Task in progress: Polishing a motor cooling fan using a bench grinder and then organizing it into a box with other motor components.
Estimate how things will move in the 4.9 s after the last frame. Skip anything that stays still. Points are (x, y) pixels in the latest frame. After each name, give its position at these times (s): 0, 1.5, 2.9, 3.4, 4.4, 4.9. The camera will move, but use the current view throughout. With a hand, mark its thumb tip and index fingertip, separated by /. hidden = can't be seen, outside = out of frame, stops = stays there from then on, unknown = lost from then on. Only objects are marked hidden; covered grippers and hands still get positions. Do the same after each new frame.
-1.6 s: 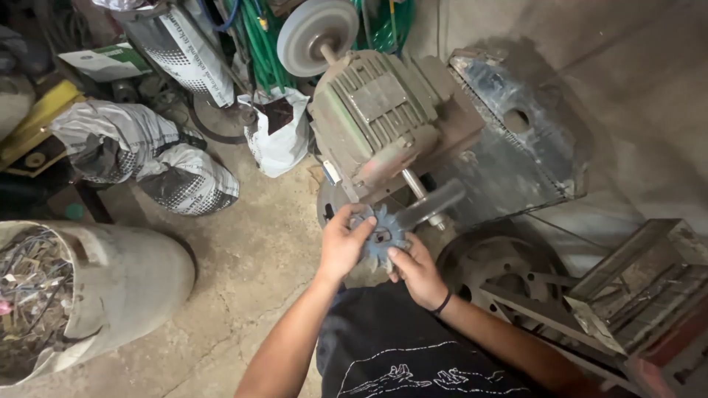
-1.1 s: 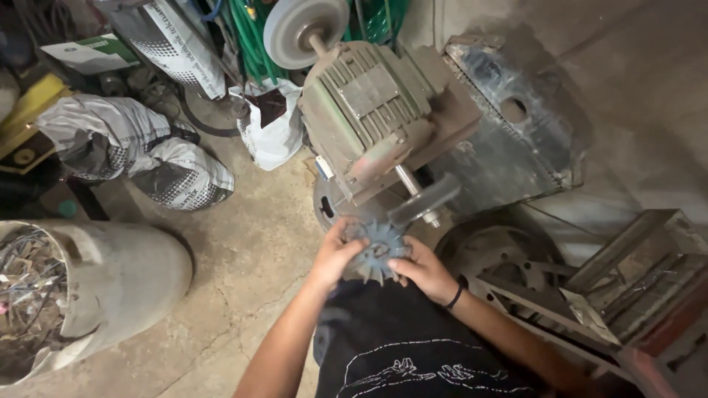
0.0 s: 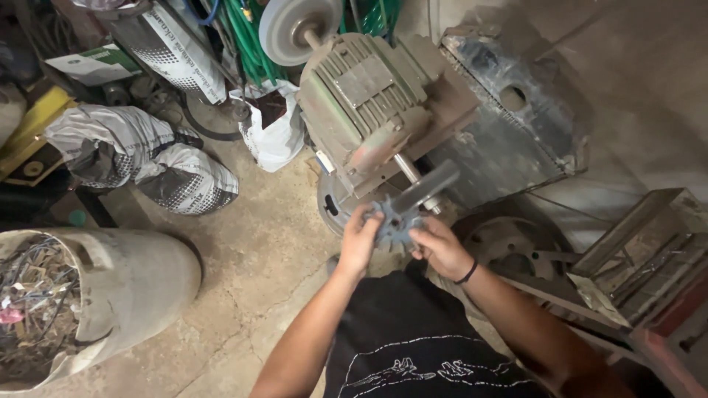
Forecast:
blue-grey motor cooling fan: (394, 224) (377, 246) (388, 227) (384, 253) (393, 228) (389, 223)
left hand: (379, 213)/(378, 208) (376, 244)/(361, 223) (379, 225)/(363, 212) (376, 245)/(367, 227) (388, 222)/(376, 213) (384, 215)/(370, 204)
right hand: (404, 230)/(408, 228) (395, 247)/(390, 245) (405, 231)/(404, 241) (400, 261)/(396, 248) (417, 213)/(411, 219) (403, 230)/(405, 232)

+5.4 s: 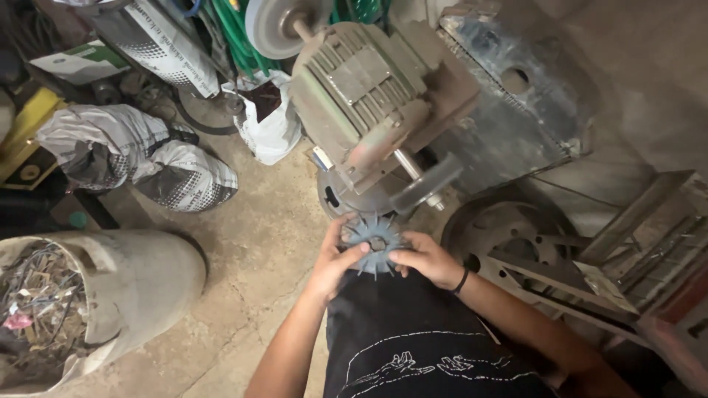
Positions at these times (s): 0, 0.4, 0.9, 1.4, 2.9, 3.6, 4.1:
blue-grey motor cooling fan: (375, 243) (379, 233) (395, 218) (376, 241) (385, 230) (384, 242) (392, 226)
left hand: (368, 242)/(354, 216) (378, 239)/(355, 211) (393, 216)/(375, 199) (373, 235)/(366, 222) (370, 222)/(368, 212) (371, 233)/(367, 211) (380, 213)/(375, 197)
right hand: (389, 253)/(390, 250) (393, 249)/(396, 244) (411, 226)/(411, 226) (394, 247)/(393, 236) (399, 235)/(401, 240) (402, 241)/(397, 233) (402, 224)/(407, 228)

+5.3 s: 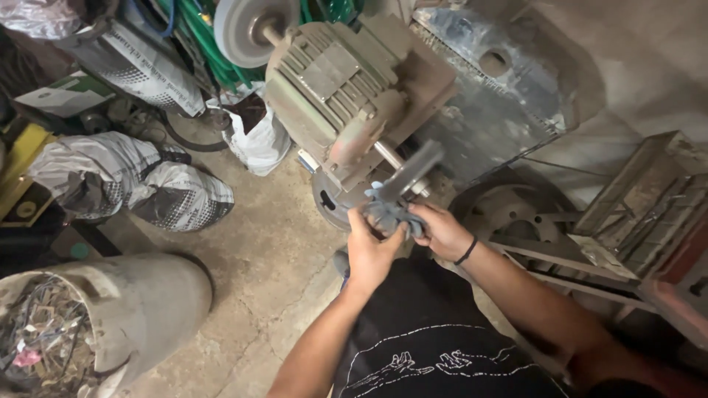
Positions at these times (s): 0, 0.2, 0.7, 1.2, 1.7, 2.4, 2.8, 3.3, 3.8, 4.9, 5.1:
blue-grey motor cooling fan: (392, 211) (392, 215) (377, 247) (374, 225) (392, 227) (361, 278) (363, 279) (360, 273) (368, 270) (362, 230) (366, 219)
left hand: (406, 224)/(369, 206) (402, 224)/(367, 205) (379, 292)/(335, 240) (371, 236)/(357, 203) (383, 235)/(376, 198) (354, 276)/(370, 240) (353, 277)/(369, 240) (356, 271)/(369, 234) (357, 245)/(353, 222) (351, 218)/(336, 191) (360, 207)/(342, 177)
right hand: (407, 205)/(410, 214) (406, 206)/(411, 216) (393, 241)/(397, 243) (387, 223)/(389, 222) (404, 231)/(410, 234) (374, 272)/(385, 263) (381, 262)/(382, 259) (401, 224)/(410, 221) (370, 270)/(371, 263) (368, 252)/(369, 254) (372, 239)/(377, 242)

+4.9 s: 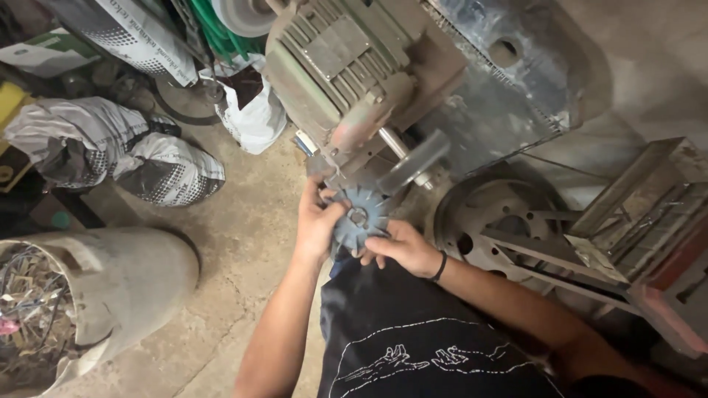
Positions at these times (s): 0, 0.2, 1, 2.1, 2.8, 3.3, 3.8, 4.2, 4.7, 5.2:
blue-grey motor cooling fan: (358, 217) (363, 206) (362, 224) (363, 218) (372, 218) (368, 212) (367, 213) (367, 201) (370, 204) (380, 204)
left hand: (348, 204)/(334, 175) (358, 193)/(341, 161) (343, 213)/(338, 199) (354, 225)/(339, 208) (355, 219)/(348, 206) (372, 220)/(349, 207) (366, 216)/(347, 206) (365, 203)/(350, 196) (366, 206)/(352, 198) (375, 204)/(364, 200)
right hand: (364, 240)/(365, 242) (368, 226)/(373, 230) (374, 241)/(378, 243) (386, 226)/(385, 230) (394, 217)/(399, 226) (386, 220)/(386, 229) (385, 217)/(390, 228) (386, 208)/(390, 218) (390, 210)/(394, 222) (399, 205)/(404, 218)

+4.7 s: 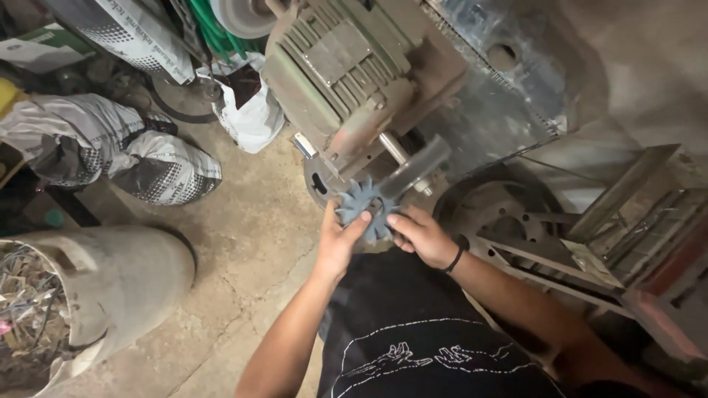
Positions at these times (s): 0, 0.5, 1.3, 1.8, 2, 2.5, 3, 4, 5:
blue-grey motor cooling fan: (368, 209) (378, 209) (376, 208) (373, 253) (366, 244) (371, 255) (366, 221) (368, 217) (363, 223)
left hand: (364, 211)/(350, 203) (374, 209)/(362, 205) (379, 211)/(360, 198) (378, 263)/(373, 228) (364, 239)/(357, 210) (371, 251)/(366, 236) (363, 222)/(350, 207) (354, 197)/(355, 198) (340, 216)/(344, 209)
right hand: (389, 216)/(392, 227) (397, 211)/(402, 224) (397, 210)/(391, 206) (394, 249)/(389, 243) (379, 243)/(384, 247) (387, 243)/(380, 244) (380, 225)/(383, 228) (384, 217)/(384, 223) (388, 224)/(382, 230)

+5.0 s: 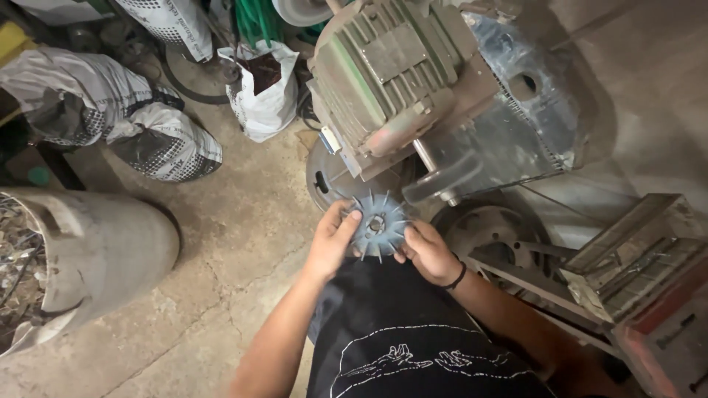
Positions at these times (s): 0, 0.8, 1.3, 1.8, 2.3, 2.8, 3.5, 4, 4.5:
blue-grey motor cooling fan: (377, 224) (373, 214) (371, 225) (391, 214) (391, 235) (392, 226) (390, 231) (414, 206) (416, 205)
left hand: (357, 213)/(360, 208) (355, 203)/(352, 200) (364, 234)/(355, 218) (386, 213)/(373, 195) (383, 234)/(380, 213) (389, 221)/(374, 193) (383, 230)/(369, 202) (409, 222)/(401, 200) (410, 220)/(407, 202)
right hand: (402, 228)/(394, 234) (394, 221)/(391, 233) (382, 245)/(386, 236) (397, 235)/(396, 231) (402, 244)/(400, 242) (399, 248)/(409, 261) (413, 244)/(398, 220) (430, 219)/(437, 228) (435, 219)/(441, 230)

